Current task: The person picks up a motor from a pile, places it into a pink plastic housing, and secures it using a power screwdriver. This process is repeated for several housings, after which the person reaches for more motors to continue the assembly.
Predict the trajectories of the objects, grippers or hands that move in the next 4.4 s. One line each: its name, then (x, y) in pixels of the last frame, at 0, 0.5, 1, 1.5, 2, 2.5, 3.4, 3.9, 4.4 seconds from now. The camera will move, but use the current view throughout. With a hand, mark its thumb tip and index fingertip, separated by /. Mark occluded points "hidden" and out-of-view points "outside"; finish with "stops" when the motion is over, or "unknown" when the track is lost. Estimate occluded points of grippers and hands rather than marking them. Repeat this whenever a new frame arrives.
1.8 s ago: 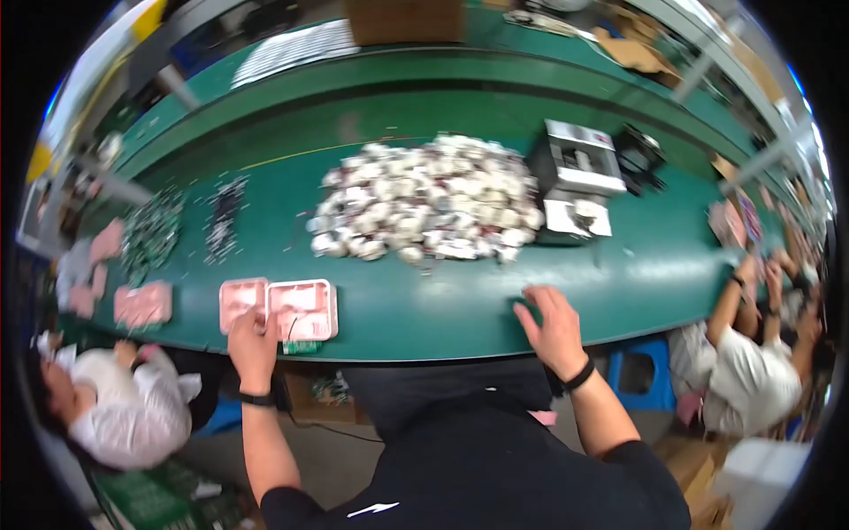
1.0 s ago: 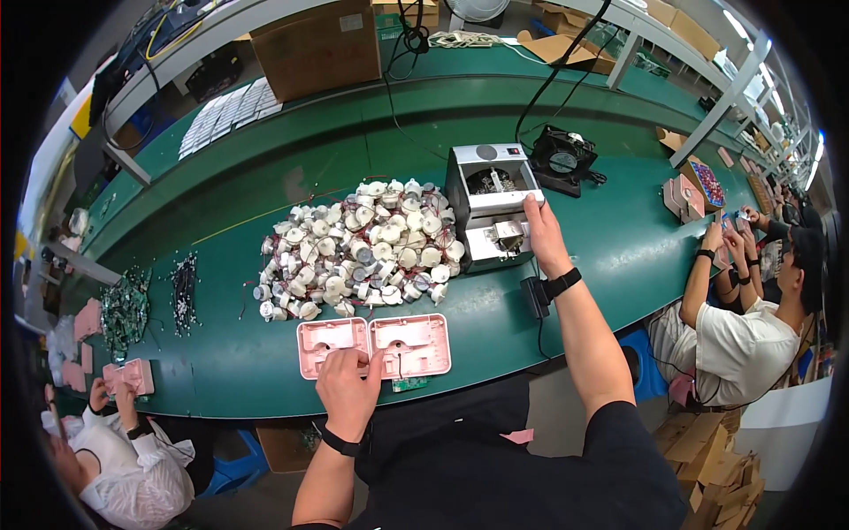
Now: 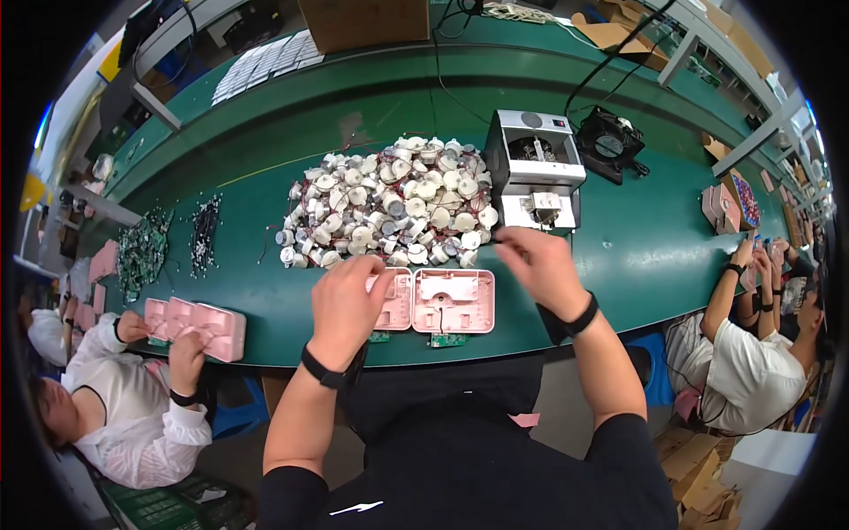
small white and silver motor: hidden (432, 202) (440, 153) (427, 327) (429, 379) (445, 320) (443, 301) stops
small white and silver motor: hidden (410, 208) (350, 208) (406, 333) (403, 381) (397, 379) (386, 375) (397, 374) (404, 385)
left hand: (389, 277)/(377, 271) (412, 239)/(413, 215) (343, 214)/(355, 203) (415, 328)/(438, 325) (422, 383)/(430, 351) (392, 372)/(403, 358) (397, 392)/(394, 358) (405, 395)/(398, 363) (414, 397)/(417, 366)
right hand: (503, 246)/(505, 237) (441, 224)/(438, 208) (447, 152)/(439, 145) (437, 337)/(425, 306) (438, 388)/(438, 369) (456, 330)/(455, 309) (479, 312)/(454, 293) (442, 368)/(433, 354) (428, 365)/(428, 360)

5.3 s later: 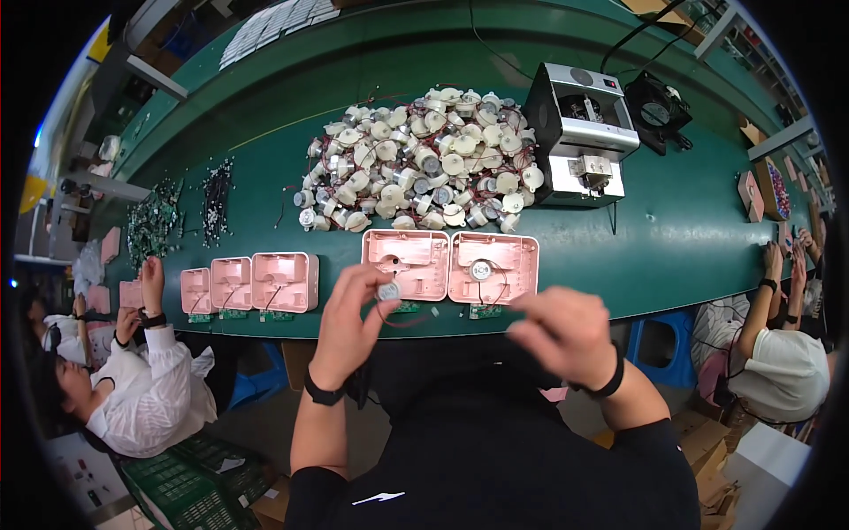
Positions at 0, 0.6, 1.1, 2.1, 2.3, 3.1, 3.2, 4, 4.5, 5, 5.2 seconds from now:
pink plastic housing: (494, 269) (494, 269) (494, 269) (506, 264) (508, 262) (503, 264) (501, 262) (511, 267) (505, 266) (487, 269) (487, 270)
small white and silver motor: (387, 290) (391, 263) stops
black power screwdriver: hidden hidden (632, 151) (670, 131) (676, 186) (575, 256) (573, 266) (677, 142) (593, 263) (541, 255) (537, 259)
left hand: (392, 303)/(388, 282) (387, 276)/(386, 254) (416, 296)/(420, 257) (464, 297)/(485, 266) (471, 297)/(489, 265) (487, 307)/(500, 272) (487, 307)/(500, 272) (481, 314)/(482, 239) (483, 304)/(483, 232) stops
right hand: (516, 325)/(518, 310) (637, 203)/(647, 187) (622, 125)/(607, 127) (664, 96)/(655, 108) (672, 152)/(659, 148) (531, 260)/(550, 221) (521, 266)/(545, 226) (677, 109)/(670, 108) (571, 271)/(572, 215) (487, 258)/(510, 221) (477, 265)/(498, 227)

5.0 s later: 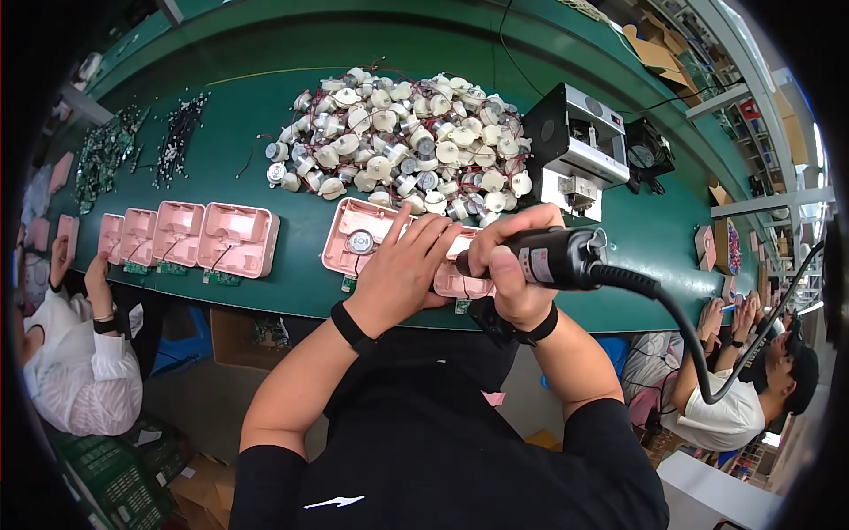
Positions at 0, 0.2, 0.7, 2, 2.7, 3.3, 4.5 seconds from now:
pink plastic housing: (459, 264) (458, 264) (533, 269) stops
pink plastic housing: (362, 238) (362, 238) (362, 238) (455, 261) (456, 261) (457, 261) (449, 262)
black power screwdriver: (537, 258) (535, 261) (685, 203) (637, 274) (548, 265) (685, 223) (507, 263)
left hand: (441, 297)/(457, 224) (443, 295)/(461, 223) (326, 250)/(305, 220) (437, 268)/(413, 222) (443, 270)/(421, 221) (441, 283)/(413, 220) (458, 297)/(425, 221)
right hand: (485, 251)/(511, 219) (475, 255)/(501, 222) (685, 171)/(680, 164) (652, 261)/(641, 230) (491, 258)/(523, 223) (690, 197)/(686, 187) (472, 271)/(488, 217)

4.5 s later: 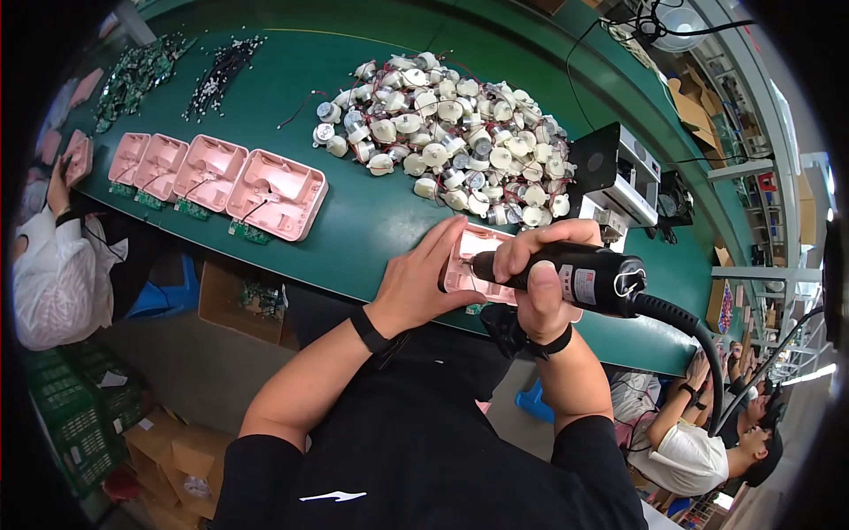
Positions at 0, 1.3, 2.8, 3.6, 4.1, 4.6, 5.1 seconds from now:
pink plastic housing: (549, 287) (549, 287) (597, 310) (683, 305) (704, 312) stops
pink plastic housing: (478, 262) (566, 285) (688, 361) (675, 293) (748, 344) stops
pink plastic housing: (276, 193) (276, 193) (276, 193) (276, 193) (276, 193) (425, 251) (530, 287)
pink plastic housing: (210, 172) (210, 172) (210, 172) (210, 172) (210, 172) (339, 221) (455, 260)
pink plastic housing: (161, 167) (161, 167) (161, 167) (161, 167) (189, 171) (257, 190) (364, 225)
small white and silver motor: (548, 288) (548, 288) (573, 313) hidden hidden hidden hidden
small white and silver motor: (477, 264) (477, 264) (492, 299) hidden hidden hidden hidden
black power screwdriver: (564, 274) (666, 240) (604, 265) stops
left hand: (479, 299)/(465, 217) (467, 298)/(453, 216) (413, 247)/(416, 213) (456, 287)/(462, 271) (211, 190)/(196, 181) (295, 225)/(285, 207) (403, 264)/(393, 239)
right hand: (533, 275)/(549, 229) (688, 206)/(675, 220) (539, 307)/(543, 322) (678, 300)/(680, 297) (581, 286)/(588, 275) (473, 286)/(495, 263) (564, 272)/(588, 259)

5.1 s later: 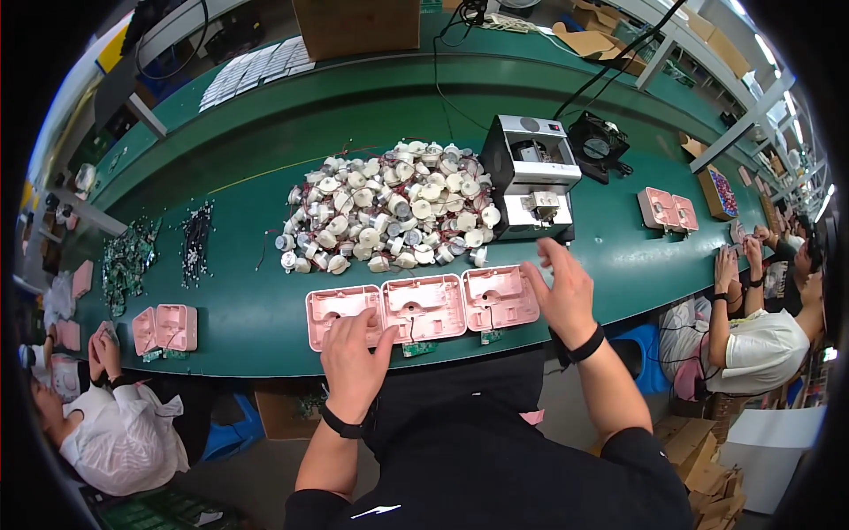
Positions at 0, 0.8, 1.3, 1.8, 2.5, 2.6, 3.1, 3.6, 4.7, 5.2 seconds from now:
small white and silver motor: hidden hidden hidden hidden (347, 230) (345, 203) (404, 305) (465, 333) (499, 348) (508, 299)
small white and silver motor: hidden (384, 202) (409, 116) (402, 275) (415, 321) (404, 321) (407, 319) (452, 348) (463, 375) (479, 368)
small white and silver motor: hidden hidden (396, 144) (400, 232) (407, 331) (394, 333) (399, 331) (442, 363) (456, 384) hidden
left hand: (389, 330)/(372, 315) (396, 374)/(389, 363) (379, 293)/(418, 289) (382, 268)/(424, 256) (397, 302)/(417, 298) (386, 303)/(406, 297) (391, 291)/(417, 279) (449, 326)/(464, 315) (464, 345)/(473, 348) (494, 371)/(493, 334)
right hand: (525, 267)/(540, 244) (379, 216)/(379, 196) (390, 135)/(387, 119) (414, 279)/(389, 247) (352, 238)/(352, 234) (347, 213)/(350, 211) (429, 318)/(417, 310) (482, 350)/(475, 320) (495, 353)/(497, 329) (505, 311)/(513, 294)

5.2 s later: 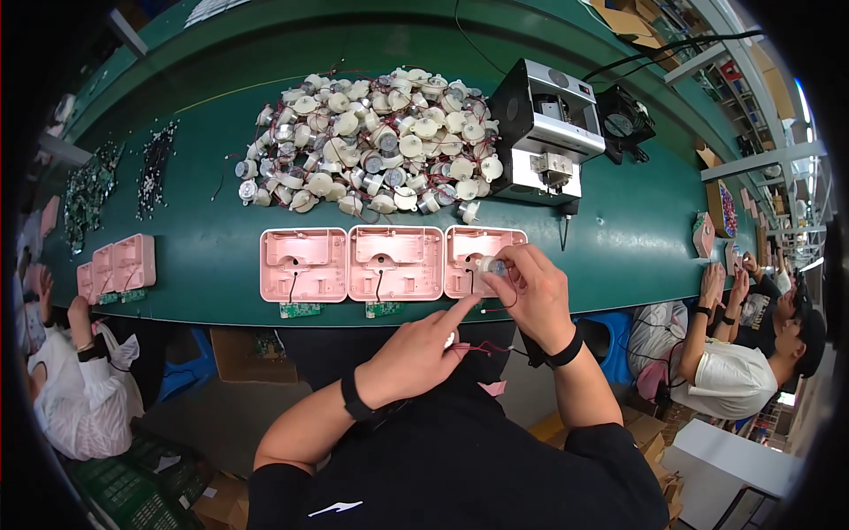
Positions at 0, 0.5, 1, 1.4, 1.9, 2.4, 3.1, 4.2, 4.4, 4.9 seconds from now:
small white and silver motor: (494, 266) (484, 271) (473, 266) stops
small white and silver motor: (450, 341) (433, 331) (416, 321) (401, 312) (401, 325) (386, 342) (386, 268) (377, 267) stops
small white and silver motor: hidden hidden hidden (387, 350) (367, 371) (354, 357) (288, 321) (337, 333) (349, 341) (325, 317)
left hand: (466, 346)/(471, 304) (467, 331)/(464, 285) (459, 338)/(458, 288) (409, 329)/(418, 278) (396, 349)/(400, 293) (393, 355)/(371, 328) (283, 327)/(286, 296) (351, 344)/(335, 309) (345, 357)/(336, 317) (332, 334)/(323, 304)
right hand: (488, 280)/(501, 263) (483, 280)/(494, 261) (473, 278)/(478, 260) (487, 294)/(487, 279) (407, 320)/(401, 314) (392, 356)/(382, 329) (394, 282)/(383, 267) (337, 328)/(332, 314) (344, 321)/(338, 316) (358, 391)/(331, 381)

